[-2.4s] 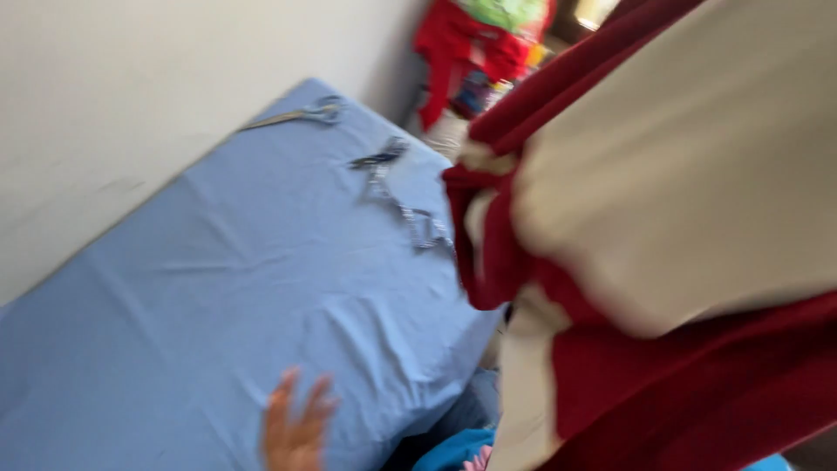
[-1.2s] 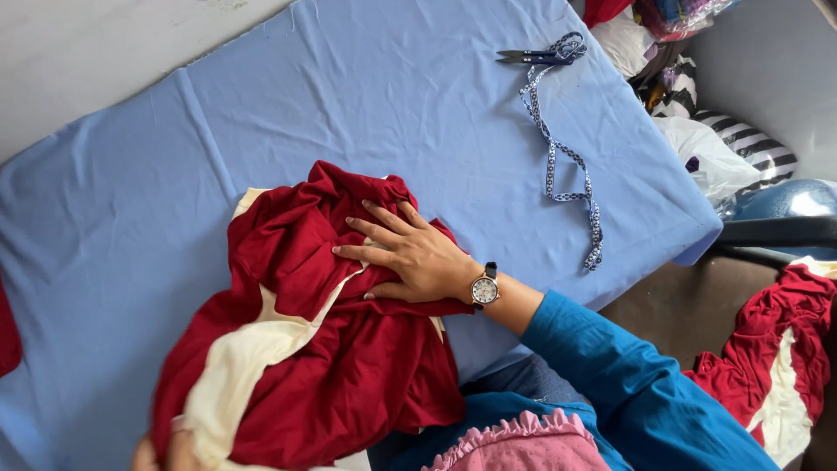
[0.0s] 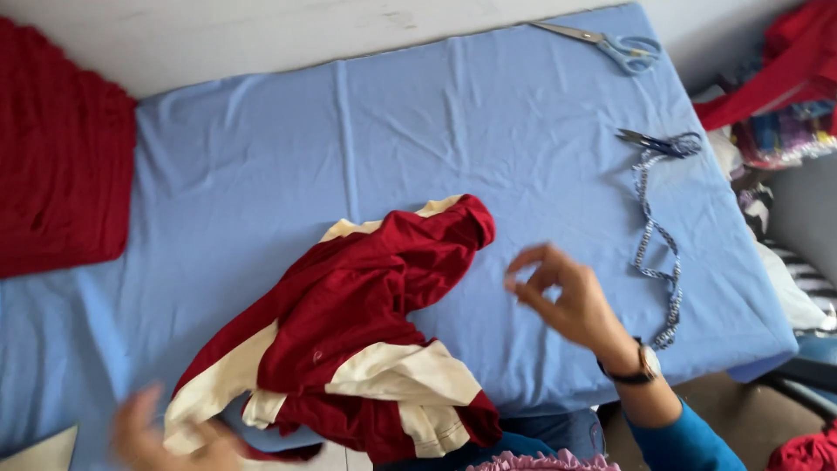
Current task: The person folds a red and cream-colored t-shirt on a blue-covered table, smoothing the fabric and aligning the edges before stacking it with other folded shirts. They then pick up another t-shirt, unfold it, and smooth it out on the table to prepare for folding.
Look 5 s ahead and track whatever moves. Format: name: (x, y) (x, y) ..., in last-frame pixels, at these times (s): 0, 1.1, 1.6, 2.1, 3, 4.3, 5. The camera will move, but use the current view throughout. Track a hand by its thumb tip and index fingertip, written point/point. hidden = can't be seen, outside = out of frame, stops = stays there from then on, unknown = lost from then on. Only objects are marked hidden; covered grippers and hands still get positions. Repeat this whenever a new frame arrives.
red and cream long-sleeved shirt: (347, 327) (349, 332) (353, 331) (353, 323) (383, 338) (375, 336) (367, 339)
left hand: (239, 381)/(200, 371) (356, 376)/(344, 370) outside/(296, 465) unknown
right hand: (506, 294)/(512, 273) (398, 417)/(391, 412) (417, 412)/(407, 407) (479, 235)/(479, 202) (495, 271)/(498, 257) (526, 269)/(518, 275) (516, 278)/(511, 283)

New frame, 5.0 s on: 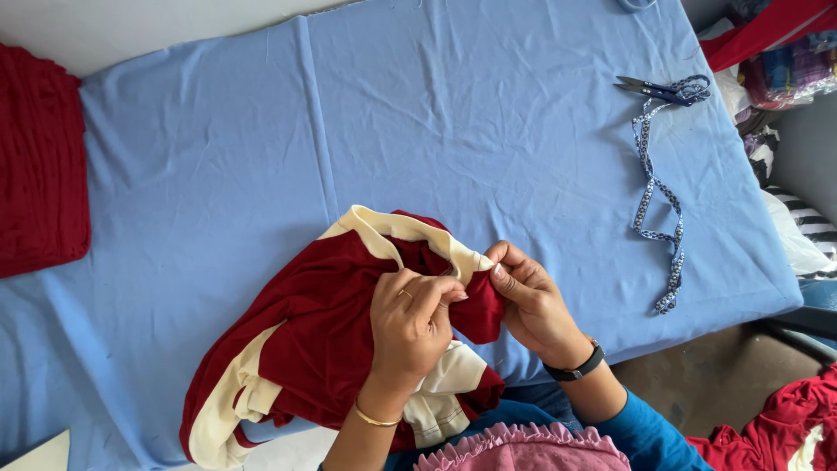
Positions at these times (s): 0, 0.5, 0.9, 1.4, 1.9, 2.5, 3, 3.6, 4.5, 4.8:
red and cream long-sleeved shirt: (340, 334) (333, 335) (322, 319) (319, 323) (324, 324) (324, 329) (336, 324) (343, 321) (359, 307) (364, 300)
dark thread snips with patterned lanyard: (657, 90) (657, 90) (657, 90) (617, 128) (474, 315) (536, 258) (676, 170) (607, 228) (464, 348) (438, 323)
left hand: (461, 282)/(461, 291) (432, 300)/(437, 315) (404, 296)/(413, 308) (411, 305)/(421, 311) (425, 313)/(434, 314) (420, 326)/(432, 341) (268, 412)/(273, 406) (328, 279)/(259, 223) (364, 362)/(331, 341) (367, 338)/(360, 334)
right hand: (492, 262)/(486, 268) (490, 265)/(486, 268) (628, 99)/(661, 56) (627, 130)/(623, 133) (463, 321)/(472, 305) (521, 267)/(533, 250) (657, 179)/(670, 164) (466, 267)/(439, 260) (427, 366)/(422, 349) (407, 338)/(402, 324)

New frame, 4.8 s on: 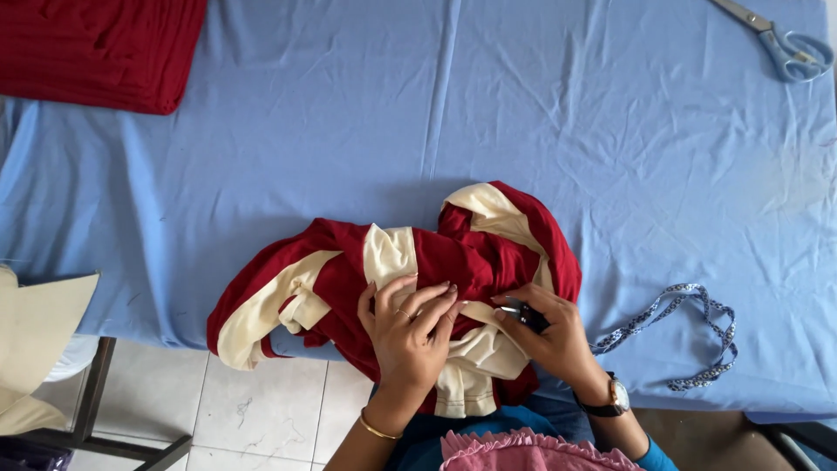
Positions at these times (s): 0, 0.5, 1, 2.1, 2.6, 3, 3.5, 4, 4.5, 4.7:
red and cream long-sleeved shirt: (425, 268) (417, 291) (410, 295) (429, 297) (416, 304) (406, 304) (413, 290) stops
dark thread snips with patterned lanyard: (526, 314) (529, 321) (783, 302) (770, 307) stops
left hand: (459, 302)/(457, 296) (289, 331)/(301, 327) unknown
right hand: (496, 317)/(493, 302) (501, 321)/(500, 308) (757, 294)/(781, 286) (651, 242)/(629, 245) (580, 254)/(596, 219) (554, 274)/(556, 271) (554, 276)/(561, 257) (594, 274)/(583, 283) (556, 325)/(564, 299) (548, 318)/(554, 306)

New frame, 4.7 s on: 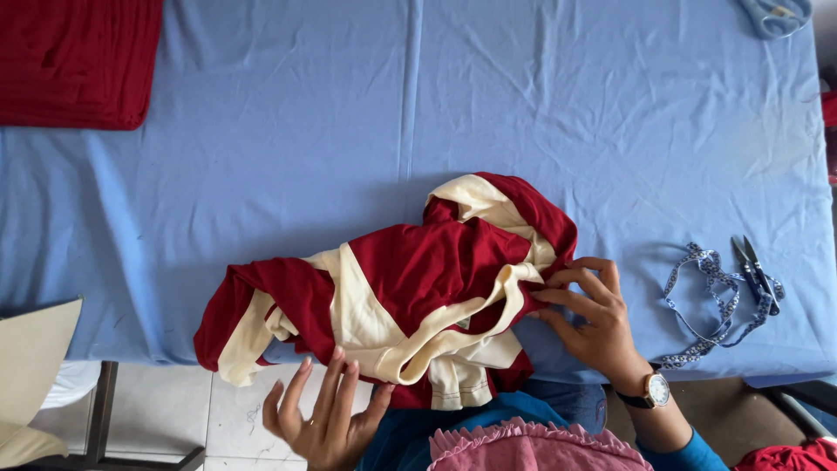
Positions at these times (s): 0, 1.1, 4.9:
red and cream long-sleeved shirt: (399, 288) (404, 285) (380, 131)
left hand: (389, 381)/(353, 366) (384, 338)/(373, 315) unknown
right hand: (533, 310)/(538, 297) (565, 279)/(564, 284) (700, 251)/(716, 244)

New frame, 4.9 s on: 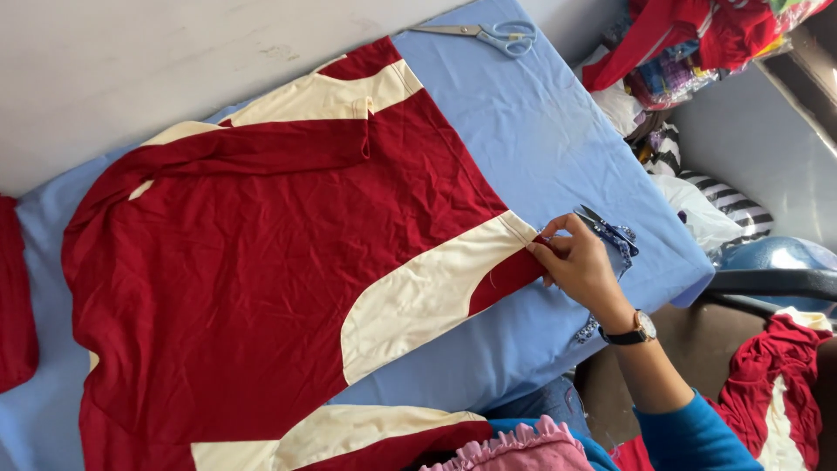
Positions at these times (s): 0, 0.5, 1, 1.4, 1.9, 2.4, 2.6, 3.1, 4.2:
red and cream long-sleeved shirt: (275, 262) (276, 259) (280, 259) (286, 266) (304, 262) (345, 289) (344, 277) (354, 283) (345, 268)
right hand: (535, 249)/(543, 238) (538, 282)/(557, 252) (498, 297)/(494, 294) (536, 297)/(535, 306) (605, 415)/(598, 422) (392, 155)/(401, 153) (365, 46)/(368, 4) (458, 52)/(473, 48) (492, 118)/(505, 115)

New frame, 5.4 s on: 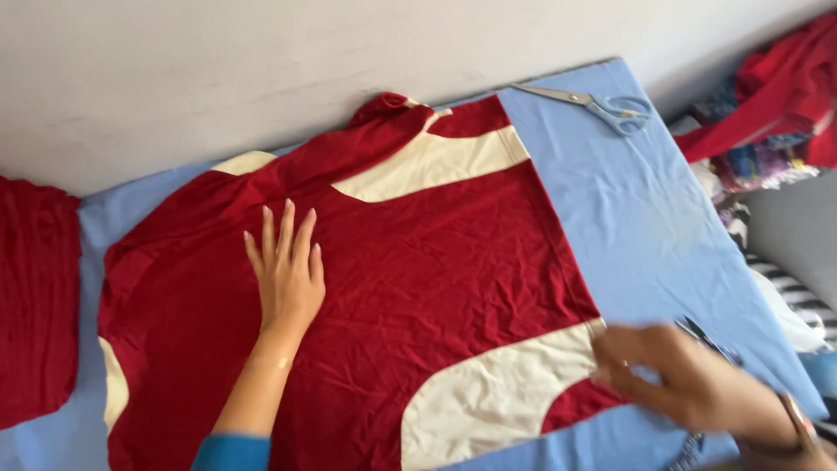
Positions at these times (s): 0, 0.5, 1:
red and cream long-sleeved shirt: (340, 301) (307, 293) (309, 340)
left hand: (315, 248)/(312, 212) outside outside
right hand: (591, 370)/(626, 389) outside/(602, 459) (600, 364)/(583, 355)

